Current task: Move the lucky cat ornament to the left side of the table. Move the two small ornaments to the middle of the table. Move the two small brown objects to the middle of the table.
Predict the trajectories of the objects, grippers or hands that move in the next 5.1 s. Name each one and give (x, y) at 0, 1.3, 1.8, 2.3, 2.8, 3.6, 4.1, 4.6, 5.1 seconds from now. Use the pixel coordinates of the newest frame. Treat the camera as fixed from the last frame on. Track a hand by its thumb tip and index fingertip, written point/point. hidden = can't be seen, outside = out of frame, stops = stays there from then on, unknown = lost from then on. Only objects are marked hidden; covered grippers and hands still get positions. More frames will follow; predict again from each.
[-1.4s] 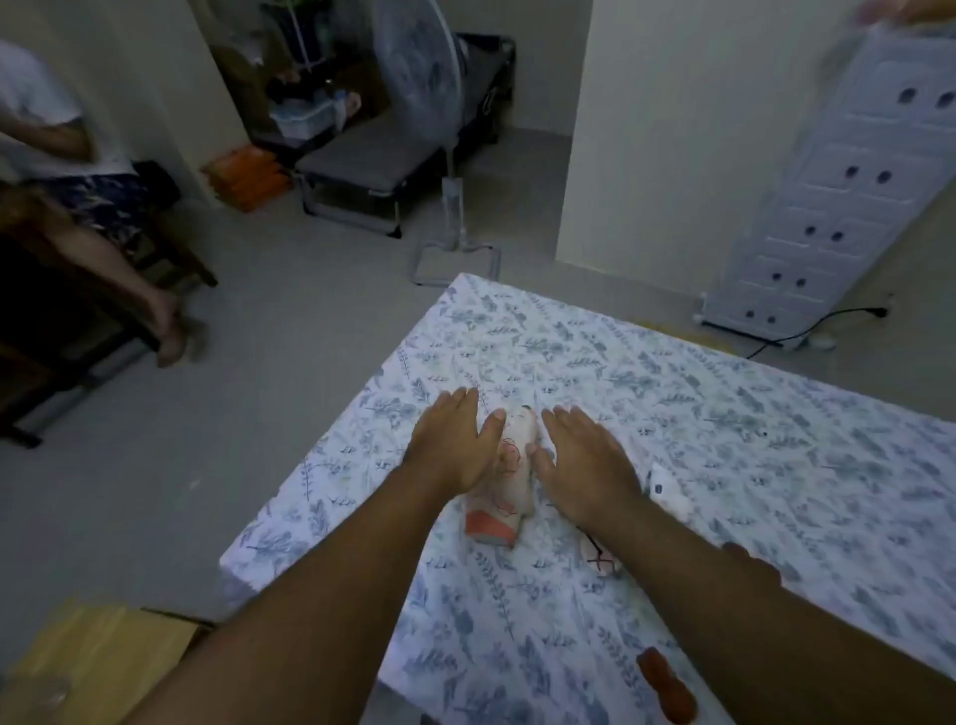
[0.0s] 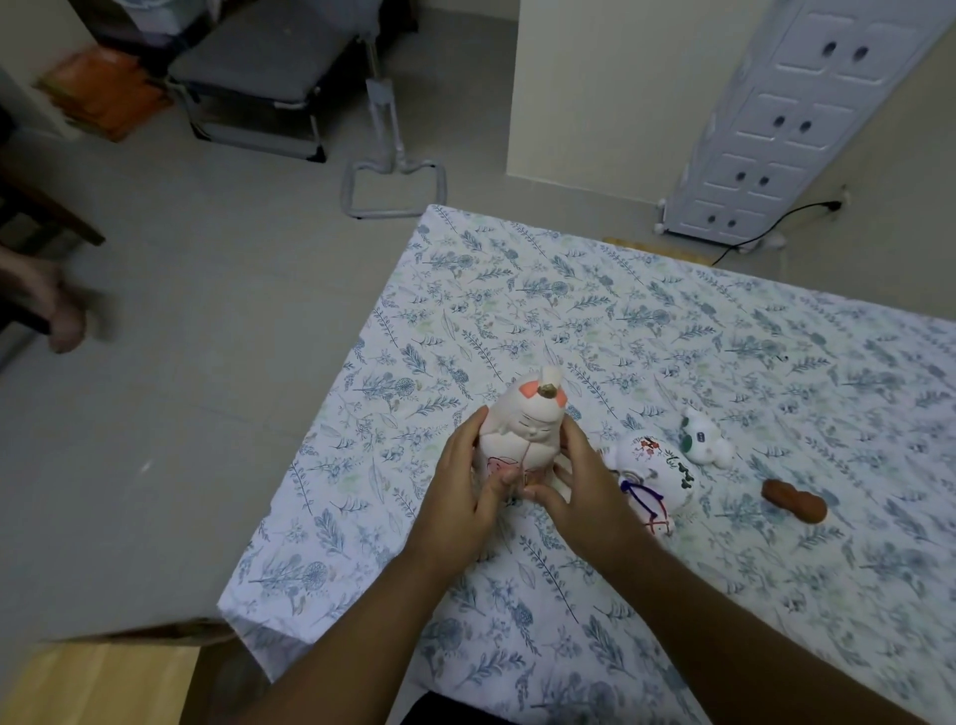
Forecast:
white ornament with blue ribbon: (653, 481) (664, 464) (642, 438) (650, 443) stops
tiny white ceramic ornament: (704, 439) (703, 439) (712, 443) (690, 454) stops
small brown wooden figure: (737, 635) (737, 635) (737, 635) (737, 635) (737, 635) (753, 642) (741, 660) (728, 544) (724, 552)
small brown wooden figure: (795, 501) (795, 501) (795, 501) (795, 501) (795, 501) (790, 499) (793, 532) (776, 547) (767, 548)
left hand: (517, 457)/(492, 405) (698, 475)/(651, 418) (671, 460)/(652, 400) (668, 472)/(651, 398) (690, 483)/(652, 404) (782, 650)/(777, 589) (749, 661)/(765, 632) (756, 567)/(738, 545) (727, 576)/(734, 558)
right hand: (524, 488)/(534, 419) (702, 462)/(704, 413) (709, 464)/(708, 419) (686, 477)/(691, 427) (685, 485)/(705, 433) (797, 518)/(811, 488) (797, 541)/(791, 515) (784, 571)/(771, 533) (768, 571)/(764, 534)

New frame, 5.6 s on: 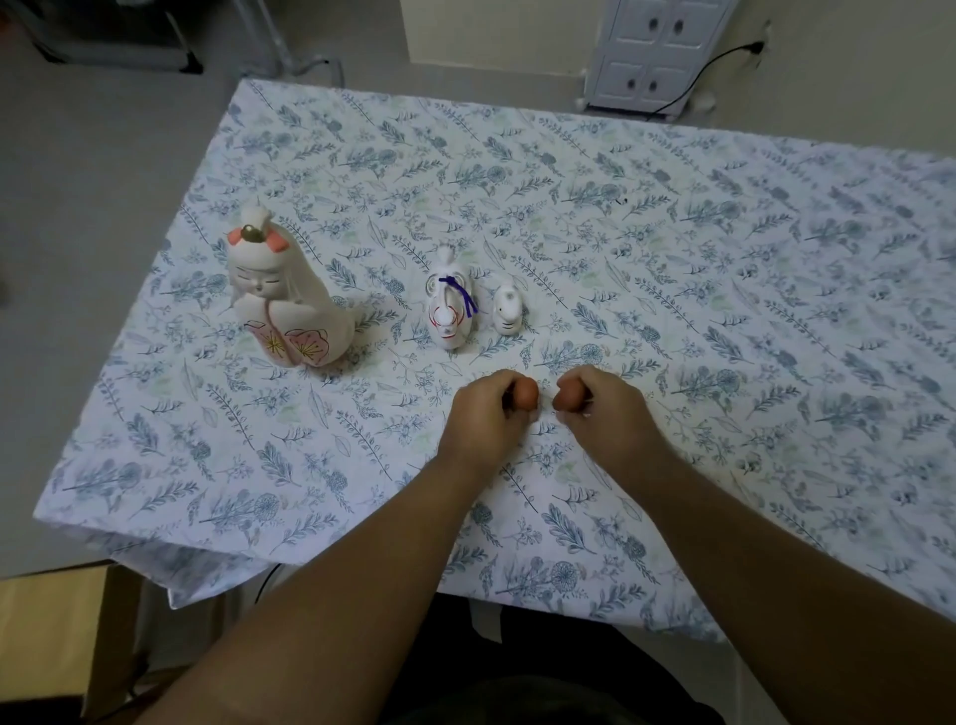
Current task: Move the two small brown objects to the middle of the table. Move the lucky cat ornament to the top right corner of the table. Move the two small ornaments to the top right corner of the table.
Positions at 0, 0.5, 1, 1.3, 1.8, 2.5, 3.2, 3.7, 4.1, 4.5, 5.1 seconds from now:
tall white and orange lucky cat figurine: (282, 299) (282, 299) (282, 299) (280, 292) (443, 185) outside outside outside stops
white ornament with blue ribbon: (450, 300) (450, 300) (450, 300) (450, 300) (450, 300) (450, 300) (450, 300) (450, 300) (450, 300) (450, 300) (536, 276)
tiny white ceramic ornament: (508, 308) (508, 308) (508, 308) (508, 308) (508, 308) (508, 308) (508, 308) (508, 308) (508, 308) (508, 308) (591, 297)
left hand: (522, 419)/(530, 409) (500, 409)/(480, 362) (278, 341)/(208, 283) (268, 318)/(233, 256) (402, 199)/(390, 107) outside outside outside (783, 212)/(754, 173) (508, 270)/(468, 223) (554, 302)/(542, 244)
right hand: (565, 414)/(566, 400) (541, 414)/(558, 361) (289, 358)/(335, 269) (273, 348)/(283, 272) (416, 261)/(459, 147) outside outside outside (760, 266)/(784, 231) (536, 321)/(538, 265) (579, 326)/(604, 279)

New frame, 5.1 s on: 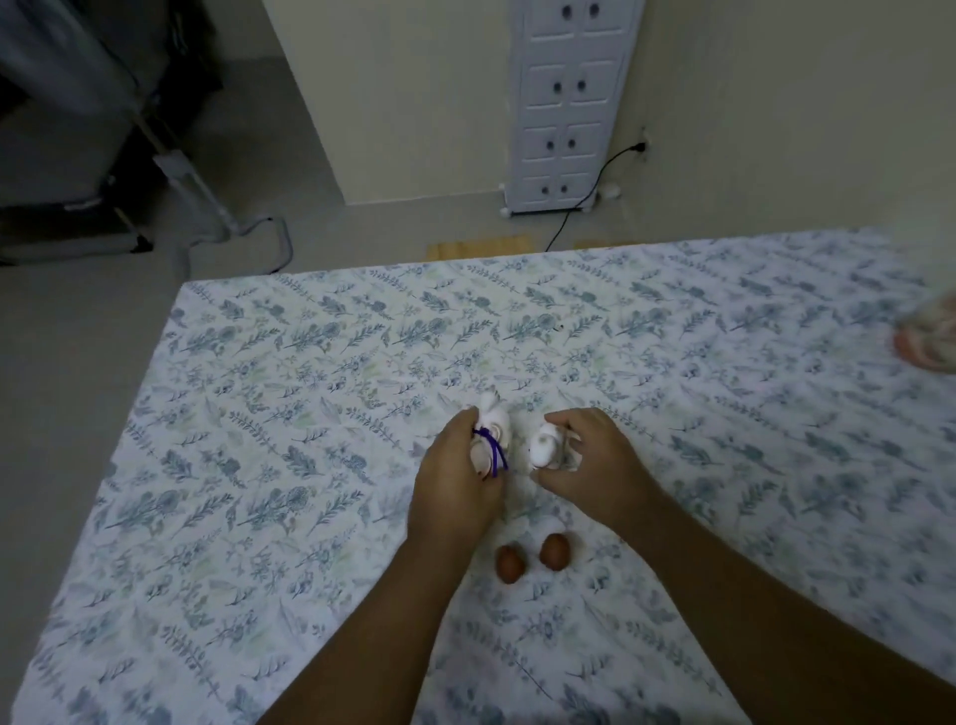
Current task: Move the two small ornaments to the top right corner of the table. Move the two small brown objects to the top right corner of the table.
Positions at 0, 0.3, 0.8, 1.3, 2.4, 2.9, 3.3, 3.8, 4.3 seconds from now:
white ornament with blue ribbon: (490, 437) (756, 404) outside outside outside stops
tiny white ceramic ornament: (548, 445) (814, 435) outside outside outside stops
small brown wooden figure: (511, 562) (511, 562) (511, 562) (511, 562) (511, 562) (511, 562) (517, 559) (783, 548) outside
small brown wooden figure: (556, 552) (556, 552) (556, 552) (556, 552) (556, 552) (556, 552) (551, 547) (858, 569) outside
left hand: (512, 462)/(488, 406) (765, 432)/(753, 373) outside outside (874, 430)/(832, 378) (552, 566)/(510, 493) (524, 579)/(528, 575) (816, 568)/(834, 543) outside
right hand: (543, 479)/(556, 424) (783, 457)/(822, 417) outside outside (913, 478)/outside (566, 584)/(566, 505) (545, 565)/(548, 548) (856, 577)/(872, 557) outside

